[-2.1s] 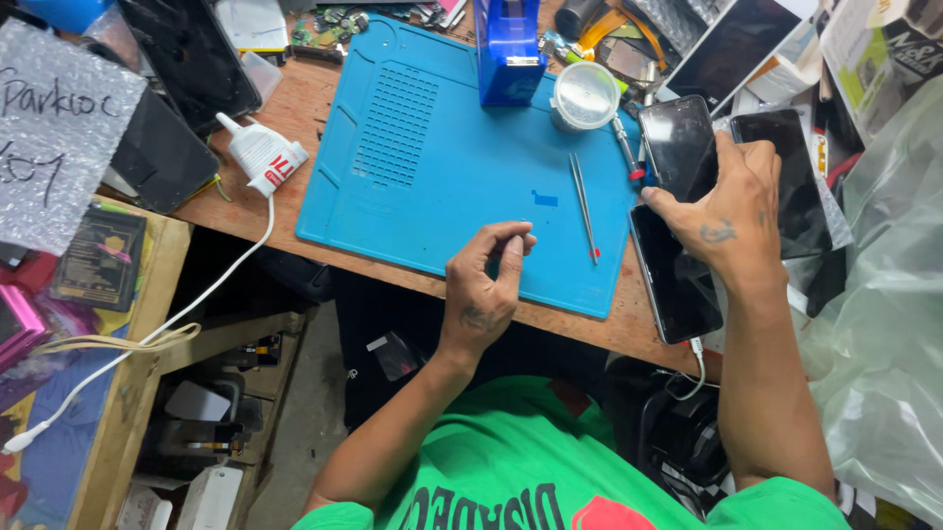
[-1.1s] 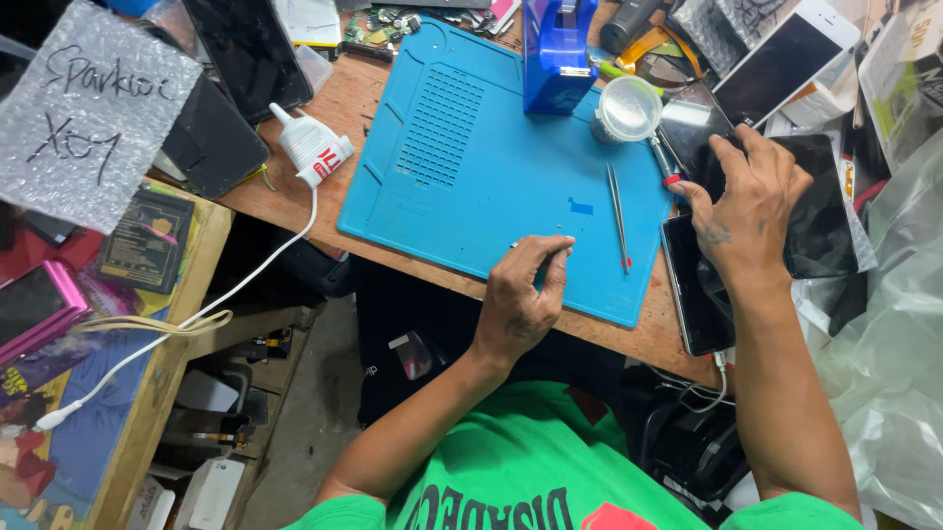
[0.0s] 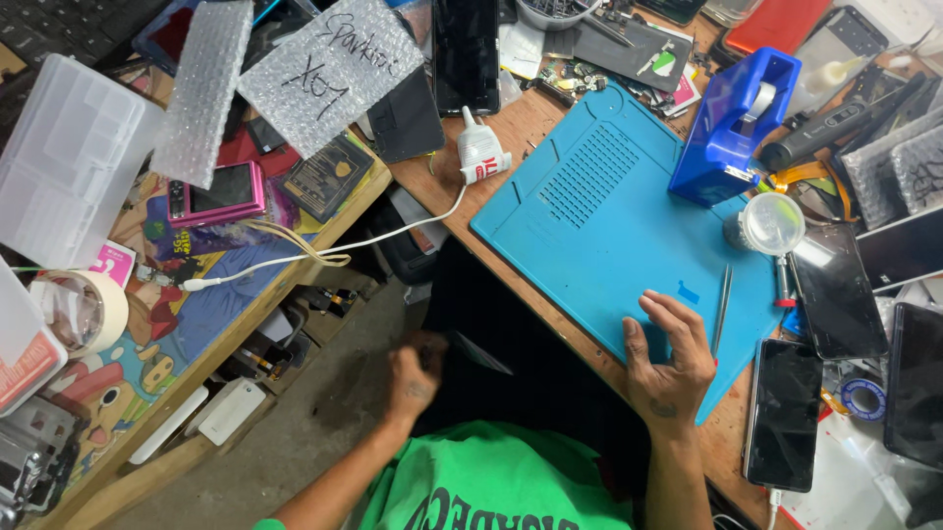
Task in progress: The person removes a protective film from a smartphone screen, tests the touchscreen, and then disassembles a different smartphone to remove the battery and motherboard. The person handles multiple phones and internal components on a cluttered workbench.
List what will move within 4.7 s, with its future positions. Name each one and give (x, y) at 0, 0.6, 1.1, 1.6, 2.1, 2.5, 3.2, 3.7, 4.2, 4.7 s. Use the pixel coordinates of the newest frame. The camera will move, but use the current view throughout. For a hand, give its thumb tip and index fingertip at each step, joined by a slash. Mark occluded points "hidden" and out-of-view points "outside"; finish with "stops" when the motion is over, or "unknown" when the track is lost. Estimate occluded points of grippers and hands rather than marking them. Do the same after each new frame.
bubble wrap pouch with handwriting: (330, 71) (330, 71) (338, 18) (153, 78) stops
bubble wrap pouch with handwriting: (203, 91) (203, 91) (188, 91) (82, 36) stops
clear protective film with red tab: (477, 353) (331, 403) (331, 403) (331, 403) hidden hidden hidden hidden hidden hidden
grey iPhone back cover: (404, 115) (404, 115) (404, 115) (404, 115) (403, 80) (391, 68) (361, 66) (508, 111) (567, 130) (571, 136)
left hand: (437, 346)/(429, 339) (403, 165)/(368, 100) (321, 72)/outside (360, 57)/(317, 19) (425, 76)/(357, 36) (402, 49)/(352, 35) (319, 19)/(314, 25) (478, 97)/(470, 108) (544, 132)/(538, 122) (553, 137)/(536, 134)

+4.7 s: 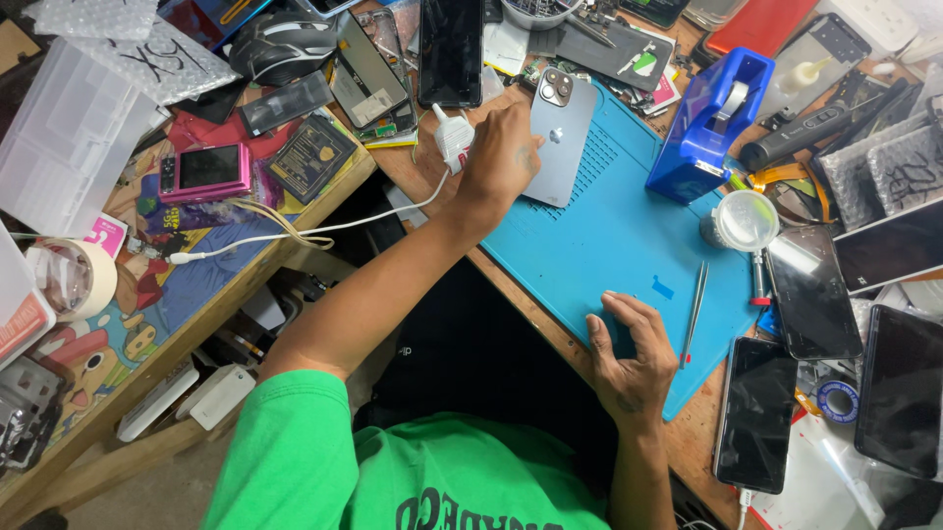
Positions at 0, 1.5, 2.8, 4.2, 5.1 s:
phone display panel with silver back: (367, 77) (372, 55) (371, 55) (414, 36) (622, 262)
left hand: (542, 139)/(526, 135) (417, 104)/(380, 49) (390, 104)/(391, 76) (408, 15)/(403, 24) (613, 354)/(614, 357)
right hand: (590, 317)/(607, 298) (585, 315)/(603, 295) (585, 315)/(602, 295) (594, 314)/(610, 293) (635, 302)/(636, 266)

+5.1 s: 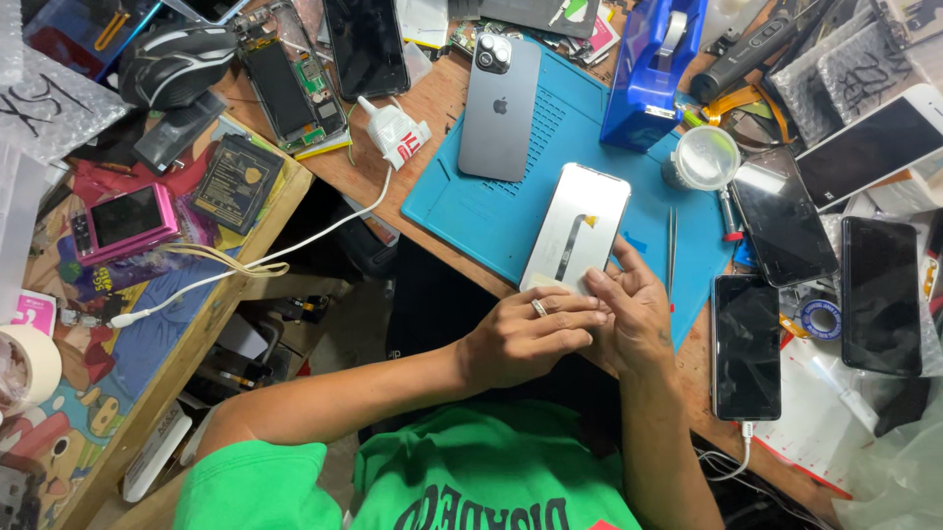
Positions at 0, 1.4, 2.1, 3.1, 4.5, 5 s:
phone display panel with silver back: (576, 233) (610, 241) (610, 244) (617, 240) stops
phone chassis frame with circuit board: (287, 81) (295, 65) (279, 53) (386, 177) (505, 236) (516, 236)
black phone battery with yellow tape: (278, 88) hidden (269, 56) (395, 201) (516, 244) (531, 246)
left hand: (581, 331)/(582, 336) (348, 91)/(248, 47) (327, 74)/(237, 32) (344, 214)/(387, 150) (501, 265)/(508, 211) (480, 248)/(514, 207)
right hand: (597, 270)/(595, 229) (598, 271)/(656, 234) (597, 283)/(654, 247) (601, 284)/(653, 246) (567, 295)/(630, 246) (562, 306)/(613, 257)

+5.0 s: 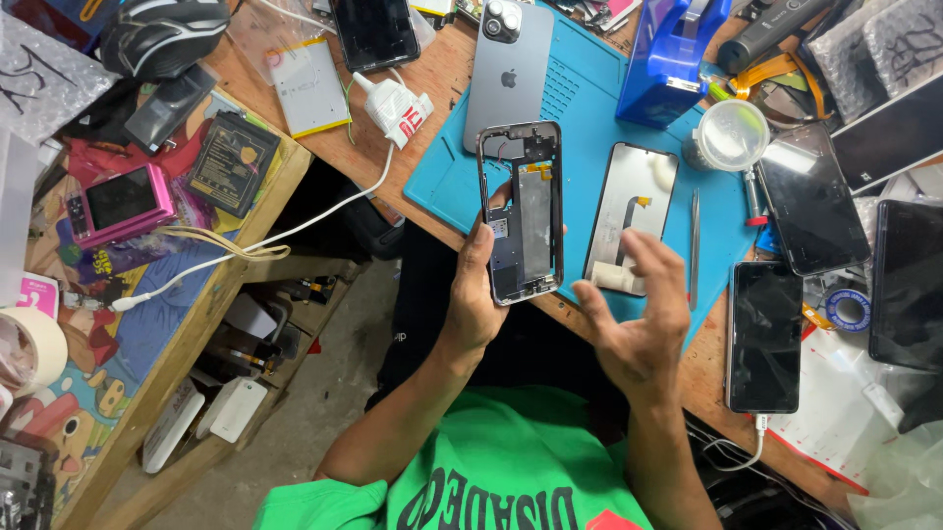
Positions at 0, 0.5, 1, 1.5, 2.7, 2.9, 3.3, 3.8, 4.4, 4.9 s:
phone chassis frame with circuit board: (522, 212) (548, 216) (565, 232) (550, 247) (559, 255) (546, 254) (541, 252) (543, 247) (562, 227) (569, 225)
black phone battery with yellow tape: (536, 222) (543, 237) (550, 253) (542, 267) (543, 273) (531, 269) (528, 268) (533, 263) (548, 240) (553, 235)
left hand: (483, 225)/(521, 181) (511, 253)/(534, 195) (519, 262)/(522, 229) (513, 263)/(522, 272) (514, 266)/(530, 256) (499, 253)/(521, 245) (496, 248)/(521, 245) (491, 241)/(514, 223) (516, 276)/(516, 246) (522, 273)/(522, 264)
right hand: (570, 286)/(626, 234) (520, 318)/(557, 246) (633, 294)/(560, 262) (575, 301)/(559, 275) (546, 306)/(557, 270) (544, 332)/(548, 268) (534, 323)/(558, 245) (535, 316)/(562, 237) (548, 298)/(571, 237) (559, 289)/(577, 240)

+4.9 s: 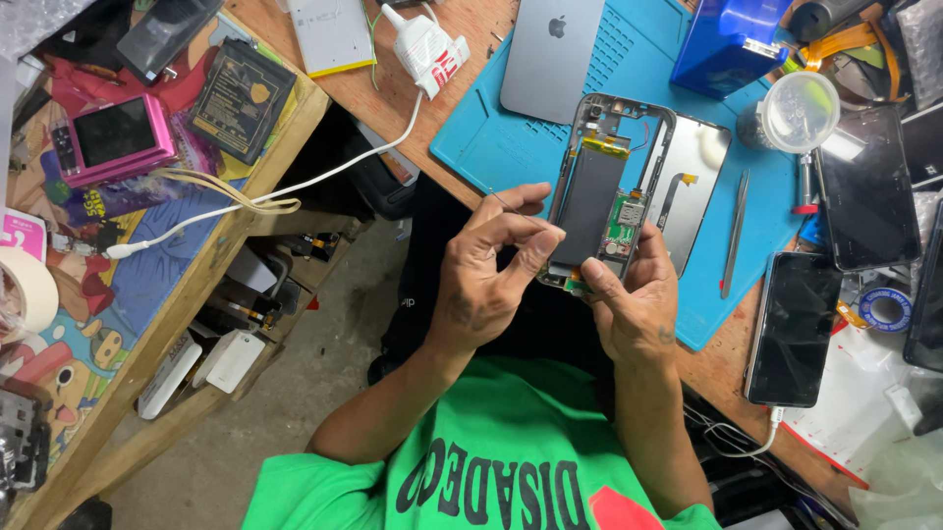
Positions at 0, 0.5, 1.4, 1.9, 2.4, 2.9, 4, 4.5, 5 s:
phone chassis frame with circuit board: (609, 194) (615, 194) (621, 196) (612, 198) (601, 196) (599, 195) (594, 208) (582, 205) (565, 198)
black phone battery with yellow tape: (589, 205) (609, 212) (605, 209) (592, 213) (584, 210) (586, 212) (590, 222) (640, 246) (598, 222)
left hand: (558, 243)/(558, 234) (549, 240)/(551, 237) (555, 260)/(547, 232) (564, 244)/(558, 203) (561, 239)/(558, 189) (550, 226)/(561, 197) (542, 248)/(558, 220) (540, 235)/(547, 203) (535, 222)/(531, 179)
right hand: (591, 263)/(614, 212) (608, 266)/(611, 212) (602, 265)/(623, 223) (595, 264)/(614, 221) (588, 264)/(605, 219) (592, 262)/(600, 213) (563, 231)/(618, 197) (660, 228)/(653, 194) (641, 200)/(648, 199)

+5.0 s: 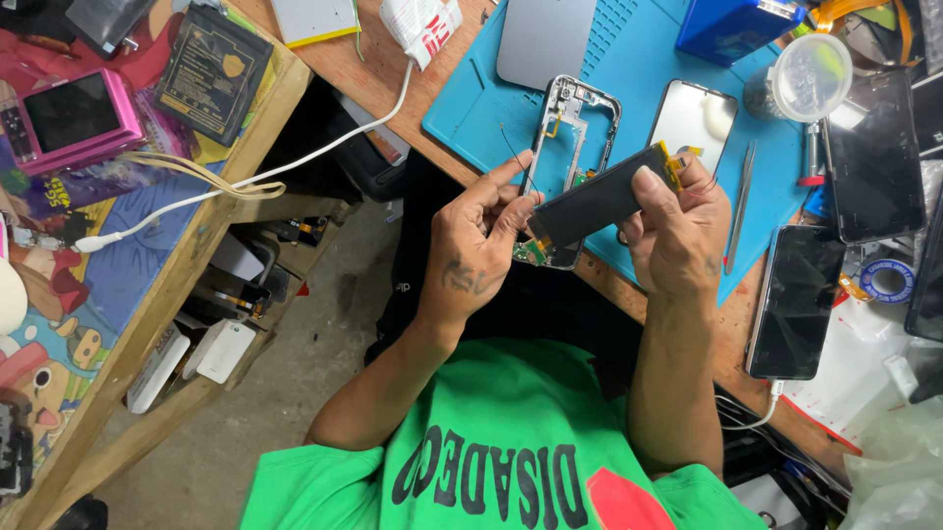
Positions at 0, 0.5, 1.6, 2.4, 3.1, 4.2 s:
phone chassis frame with circuit board: (567, 172) (567, 170) (577, 172) (573, 173) (570, 175) (593, 159)
black phone battery with yellow tape: (601, 197) (600, 190) (577, 191) (577, 189) (578, 188) (610, 164)
left hand: (534, 199)/(530, 151) (521, 197)/(529, 152) (529, 206)/(538, 160) (523, 174)/(528, 176) (500, 186)/(514, 193) (526, 180)/(525, 146)
right hand: (649, 173)/(656, 172) (638, 166)/(657, 161) (605, 168)/(617, 153) (613, 167)/(630, 152) (612, 164)/(623, 147) (656, 150)/(672, 135)

